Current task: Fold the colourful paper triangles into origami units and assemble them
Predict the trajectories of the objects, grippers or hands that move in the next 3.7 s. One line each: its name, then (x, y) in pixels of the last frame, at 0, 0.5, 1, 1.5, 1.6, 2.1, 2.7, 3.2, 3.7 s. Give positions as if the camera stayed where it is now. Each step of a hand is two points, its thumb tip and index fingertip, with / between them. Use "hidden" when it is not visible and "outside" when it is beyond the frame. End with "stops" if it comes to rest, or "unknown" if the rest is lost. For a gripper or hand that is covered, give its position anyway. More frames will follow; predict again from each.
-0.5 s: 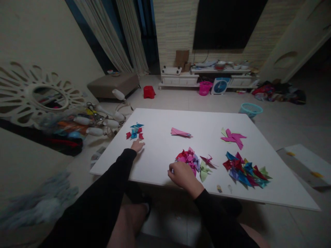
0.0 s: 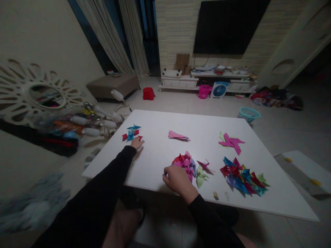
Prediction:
red origami flower: (149, 148) (171, 163) (178, 164) (175, 167) (180, 162) (220, 167) (233, 160) (251, 172) (260, 178)
right hand: (165, 174)/(166, 176) (183, 159)/(181, 157) (179, 166)/(177, 165) (175, 168)/(175, 168) (182, 164)/(182, 165) (222, 168)/(223, 169) (236, 162)/(237, 163) (256, 173)/(257, 175) (264, 178)/(266, 179)

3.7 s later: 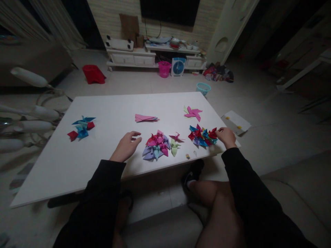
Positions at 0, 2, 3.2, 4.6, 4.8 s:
light blue paper crane: (82, 127) (79, 126) (163, 118) (146, 129) (146, 129)
left hand: (141, 138)/(141, 135) (96, 131)/(91, 128) (151, 143)/(158, 129) (142, 132)/(143, 132) (140, 131)/(142, 131)
right hand: (216, 132)/(217, 133) (138, 149)/(138, 151) (171, 116)/(163, 118) (151, 126)/(153, 129) (151, 127)/(153, 129)

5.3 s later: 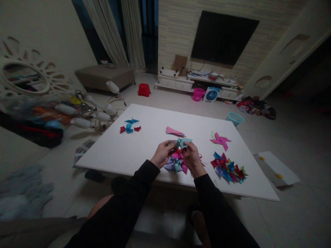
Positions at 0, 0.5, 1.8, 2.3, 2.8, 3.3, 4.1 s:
light blue paper crane: (184, 142) (182, 144) (180, 144) (178, 142) (178, 142) (174, 142) (173, 141)
left hand: (178, 143)/(176, 143) (178, 143)/(176, 143) (176, 144)/(175, 143) (170, 144)/(172, 143) (179, 147)/(179, 144) (179, 148)/(179, 147) (176, 146)/(173, 142)
right hand: (184, 142)/(185, 142) (182, 142)/(182, 141) (178, 146)/(181, 145) (182, 144)/(185, 143) (181, 146)/(184, 143) (179, 144)/(182, 145) (180, 143)/(180, 145)

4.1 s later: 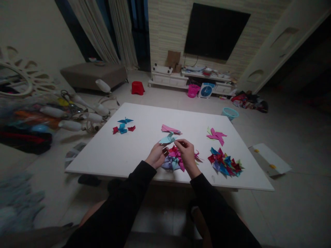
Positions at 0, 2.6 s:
light blue paper crane: (168, 139) (192, 148)
left hand: (171, 143)/(168, 140) (163, 145)/(168, 143)
right hand: (175, 141)/(176, 142) (151, 150)/(148, 137)

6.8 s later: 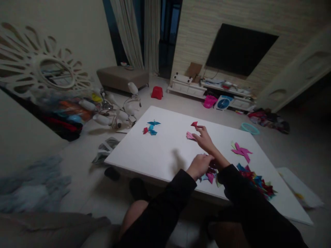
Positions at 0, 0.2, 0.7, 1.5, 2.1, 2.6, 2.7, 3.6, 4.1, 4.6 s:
red origami flower: (188, 136) (212, 142) (210, 154) (215, 156) (216, 151) (217, 152) (217, 152) (217, 152) (216, 155) (194, 158)
left hand: (212, 156)/(213, 159) (203, 148)/(204, 147) (212, 150)/(211, 150) (215, 151)/(215, 153) (212, 151)/(211, 149) (212, 152)/(211, 150) (212, 151)/(211, 150) (213, 152)/(211, 150) (212, 152)/(211, 152) (193, 156)/(192, 158)

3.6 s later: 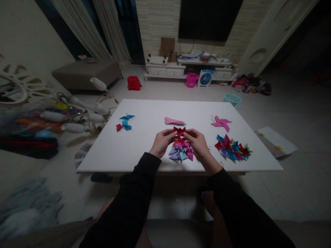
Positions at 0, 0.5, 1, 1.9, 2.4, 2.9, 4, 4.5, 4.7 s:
red origami flower: (179, 132) (180, 134) (167, 143) (172, 145) (171, 144) (171, 144) hidden hidden hidden
shiny blue origami flower: (128, 127) (128, 127) (128, 127) (128, 127) (128, 127) (128, 126) (193, 130) (185, 137) (185, 137)
left hand: (178, 132)/(177, 131) (177, 133)/(176, 133) (167, 141)/(166, 143) (170, 143)/(168, 142) (134, 138)/(132, 137) (138, 132)/(137, 130) (189, 142)/(194, 139) (189, 140)/(187, 138) (185, 137)/(184, 135)
right hand: (182, 133)/(183, 132) (182, 134)/(182, 131) (187, 135)/(185, 134) (190, 139)/(188, 141) (182, 141)/(180, 144) (177, 143)/(176, 146) (192, 131)/(191, 129) (187, 134)/(187, 136) (187, 132)/(188, 135)

